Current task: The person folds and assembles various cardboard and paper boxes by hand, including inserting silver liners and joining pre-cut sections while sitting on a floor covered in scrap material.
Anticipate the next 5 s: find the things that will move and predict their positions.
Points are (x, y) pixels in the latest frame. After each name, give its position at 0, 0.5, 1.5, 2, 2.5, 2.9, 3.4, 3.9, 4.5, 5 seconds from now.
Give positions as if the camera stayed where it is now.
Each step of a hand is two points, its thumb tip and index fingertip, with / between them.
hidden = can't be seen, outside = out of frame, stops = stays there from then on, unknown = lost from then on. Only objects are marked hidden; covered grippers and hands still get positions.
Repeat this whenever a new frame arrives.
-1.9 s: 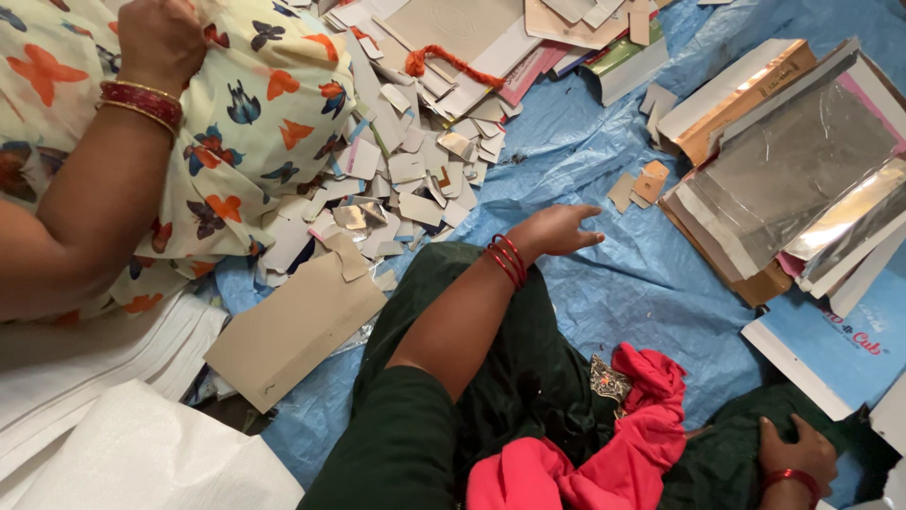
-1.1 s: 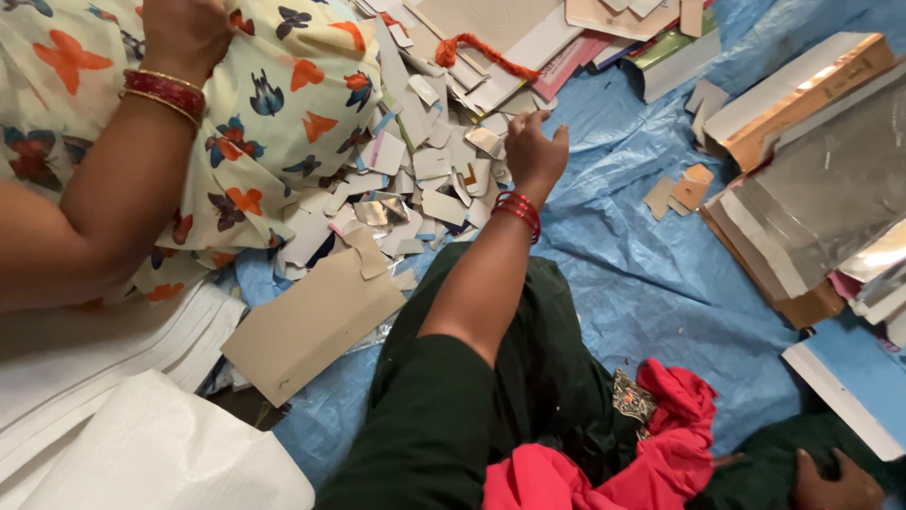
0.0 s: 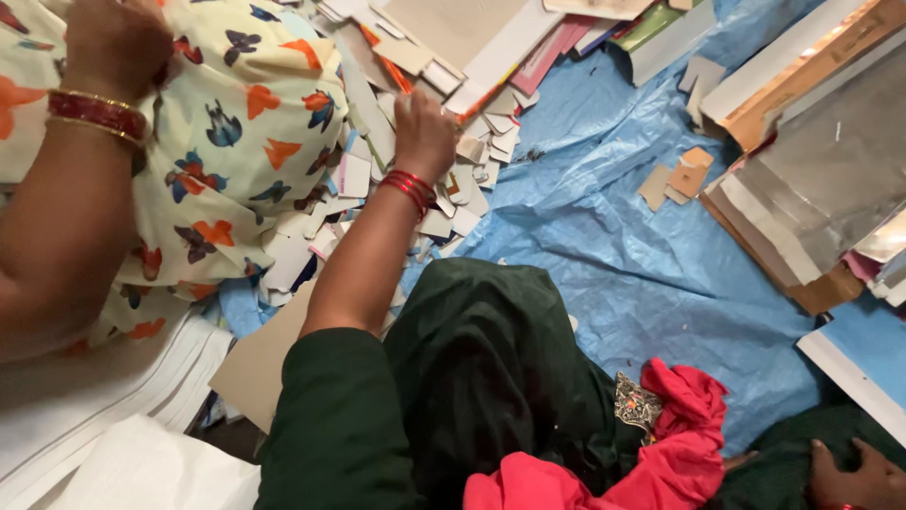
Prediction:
bundle of flattened cardboard cartons: (464, 40) (487, 54) (574, 68) (560, 372) stops
orange tying string: (402, 82) (428, 153) (376, 83) (360, 128) stops
yellow and grey JOJO carton: (464, 25) (489, 41) (545, 48) (541, 137) (541, 137) (541, 137) (563, 134) outside outside (715, 477)
left hand: (456, 133)/(445, 125) (454, 188)/(454, 174) (527, 118)/(533, 114) (349, 204)/(321, 131) (518, 85)/(469, 51) (542, 202)/(553, 175) (529, 193)/(530, 192) (556, 142)/(571, 117) (556, 304)/(572, 280) (593, 392)/(591, 379)

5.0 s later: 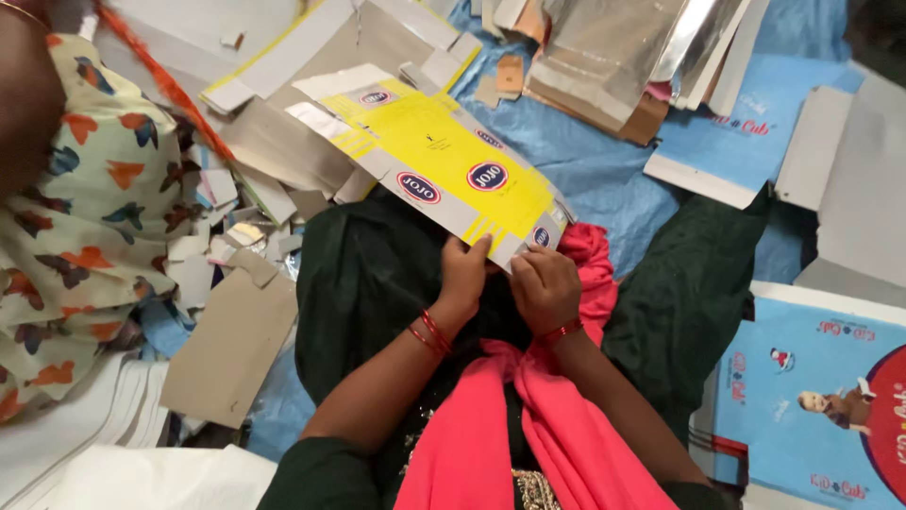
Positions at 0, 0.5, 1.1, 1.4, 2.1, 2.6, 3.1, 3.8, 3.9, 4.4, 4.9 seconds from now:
yellow and grey JOJO carton: (446, 153) (448, 150) (456, 144) (452, 141) (459, 140) (530, 148) (592, 118) (466, 157) (472, 154) (490, 149) (497, 151)
small white cardboard flap: hidden hidden (528, 259) (531, 257) (402, 296) (262, 361) stops
left hand: (486, 237)/(485, 230) (509, 252)/(507, 266) (516, 244)/(517, 260) (518, 239)/(522, 241) (518, 236)/(533, 230) (520, 252)/(531, 240) (513, 236)/(516, 220) (549, 246)/(548, 267) (544, 249)/(544, 267) (552, 259)/(551, 273) (557, 252)/(556, 267)
right hand: (512, 267)/(515, 258) (514, 271)/(517, 270) (529, 262)/(526, 255) (533, 260)/(524, 250) (525, 285)/(517, 251) (656, 228)/(651, 228) (762, 196)/(783, 190) (554, 265)/(550, 260) (555, 269)/(556, 268) (552, 269)/(561, 271) (570, 274)/(567, 263)

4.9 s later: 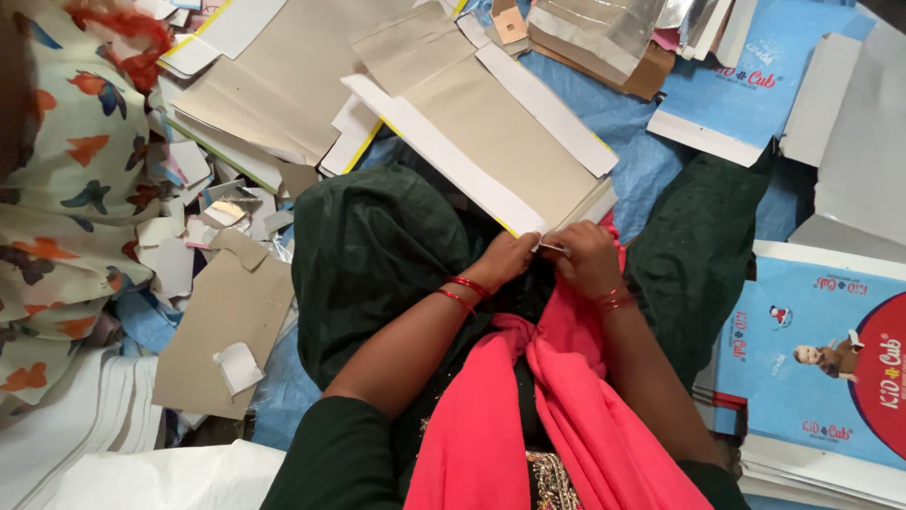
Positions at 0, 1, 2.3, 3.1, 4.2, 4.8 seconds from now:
yellow and grey JOJO carton: (481, 130) (497, 134) (454, 103) (483, 161) (484, 157) (510, 103)
left hand: (538, 233)/(538, 248) (557, 251)/(562, 231) (517, 201)/(533, 184) (529, 252)/(526, 249) (545, 245)/(543, 245) (548, 249)/(553, 240)
right hand: (554, 255)/(550, 245) (470, 236)/(488, 176) (533, 254)/(558, 226) (530, 257)/(550, 262) (605, 153)/(629, 125) (697, 98)/(689, 95)

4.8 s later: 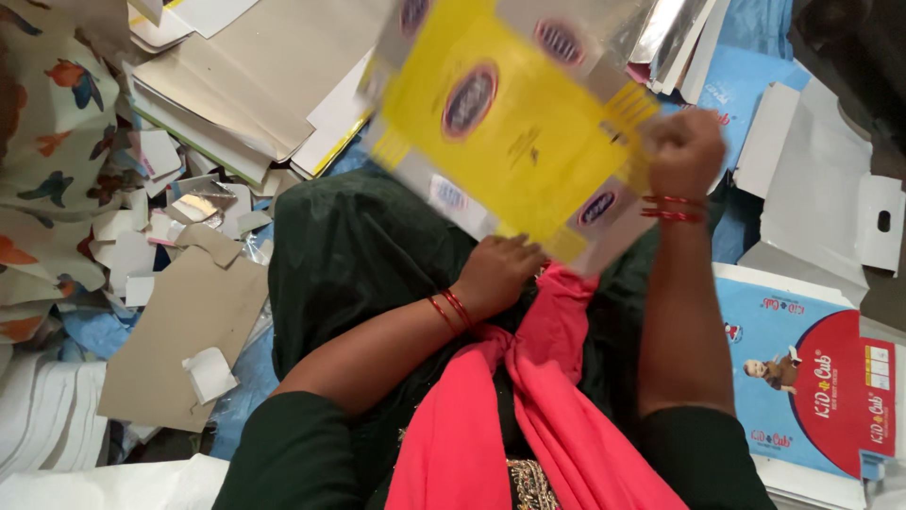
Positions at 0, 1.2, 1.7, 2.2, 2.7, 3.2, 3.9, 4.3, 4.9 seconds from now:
yellow and grey JOJO carton: (503, 125) (466, 152) (464, 160) (480, 157) (489, 116) (550, 156) (599, 159) (616, 134) (570, 130)
small grey cardboard flap: hidden (528, 243) (619, 214) hidden hidden hidden hidden hidden hidden
left hand: (533, 268)/(539, 260) (514, 229)/(514, 253) (509, 233)/(514, 245) (529, 258)/(526, 233) (535, 261)/(535, 251) (423, 144)/(420, 130) (489, 231)/(507, 220) (467, 176)/(469, 127) (421, 145)/(415, 127)
right hand: (670, 137)/(664, 134) (530, 244)/(523, 239) (650, 201)/(647, 191) (475, 216)/(492, 173) (498, 250)/(529, 193) (642, 246)/(675, 188) (719, 170)/(765, 164) (710, 231)/(716, 200) (693, 210)/(703, 200)

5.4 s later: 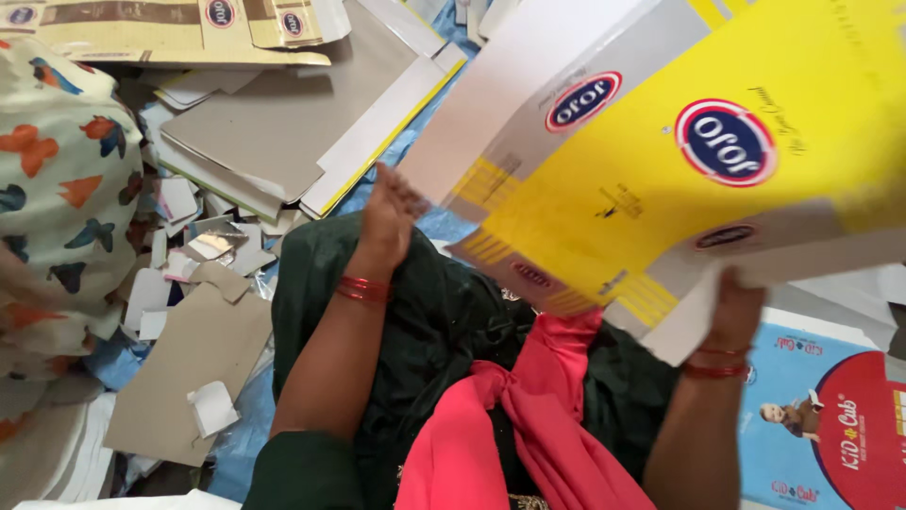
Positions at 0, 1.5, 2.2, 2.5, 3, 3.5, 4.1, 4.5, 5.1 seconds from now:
yellow and grey JOJO carton: (679, 163) (434, 271) (467, 241) (637, 105) (659, 39) (643, 54) (617, 29) (638, 11) (638, 11)
left hand: (374, 162)/(410, 158) (345, 303)/(318, 297) (324, 299)/(318, 256) (371, 196)/(313, 154) (451, 241)/(458, 214) (459, 241)/(471, 209) (465, 235)/(472, 201) (454, 228)/(459, 202) (437, 198)/(429, 182)
right hand: (723, 265)/(726, 237) (540, 317)/(527, 307) (594, 242)/(600, 239) (790, 122)/(826, 98) (723, 11)/outside (633, 36)/(663, 18) (534, 65)/(554, 28) (557, 220)/(566, 206) (601, 287)/(606, 276)

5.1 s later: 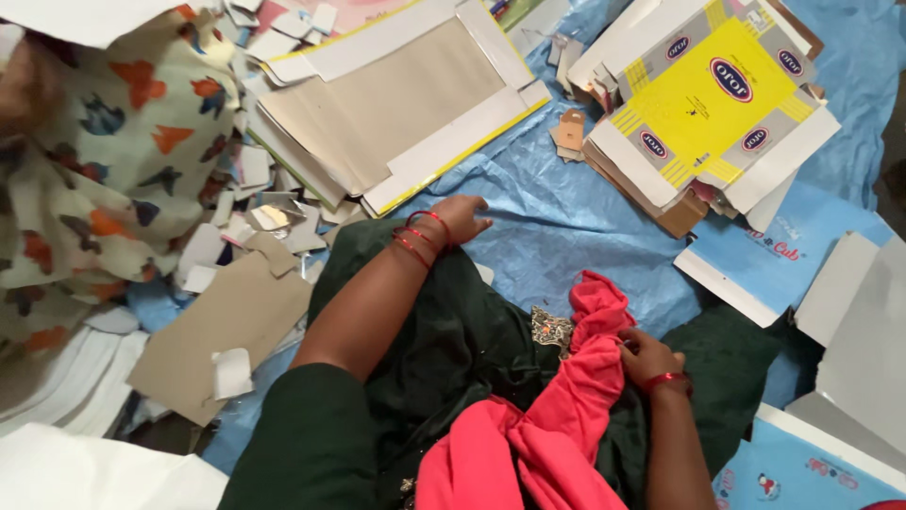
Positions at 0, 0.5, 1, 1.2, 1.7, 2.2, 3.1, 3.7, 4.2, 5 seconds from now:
plain yellow JOJO carton: (396, 102) (396, 102) (396, 102) (396, 102) (401, 96) (610, 87) (501, 194) (505, 204) (513, 203) (512, 209)
left hand: (491, 224)/(486, 208) (431, 175)/(429, 141) (427, 168)/(424, 142) (425, 164)/(421, 129) (429, 152)/(430, 150) (507, 172)/(488, 182) (511, 261)/(542, 261) (584, 305)/(584, 311) (572, 305)/(572, 328) (574, 312)/(563, 335)
right hand: (617, 345)/(623, 337) (610, 346)/(616, 338) (609, 342)/(616, 339) (606, 341)/(613, 336) (603, 341)/(611, 338) (599, 335)/(606, 332) (555, 329)/(581, 305) (571, 318)/(574, 317) (571, 322)/(575, 321) (585, 331)/(581, 317)

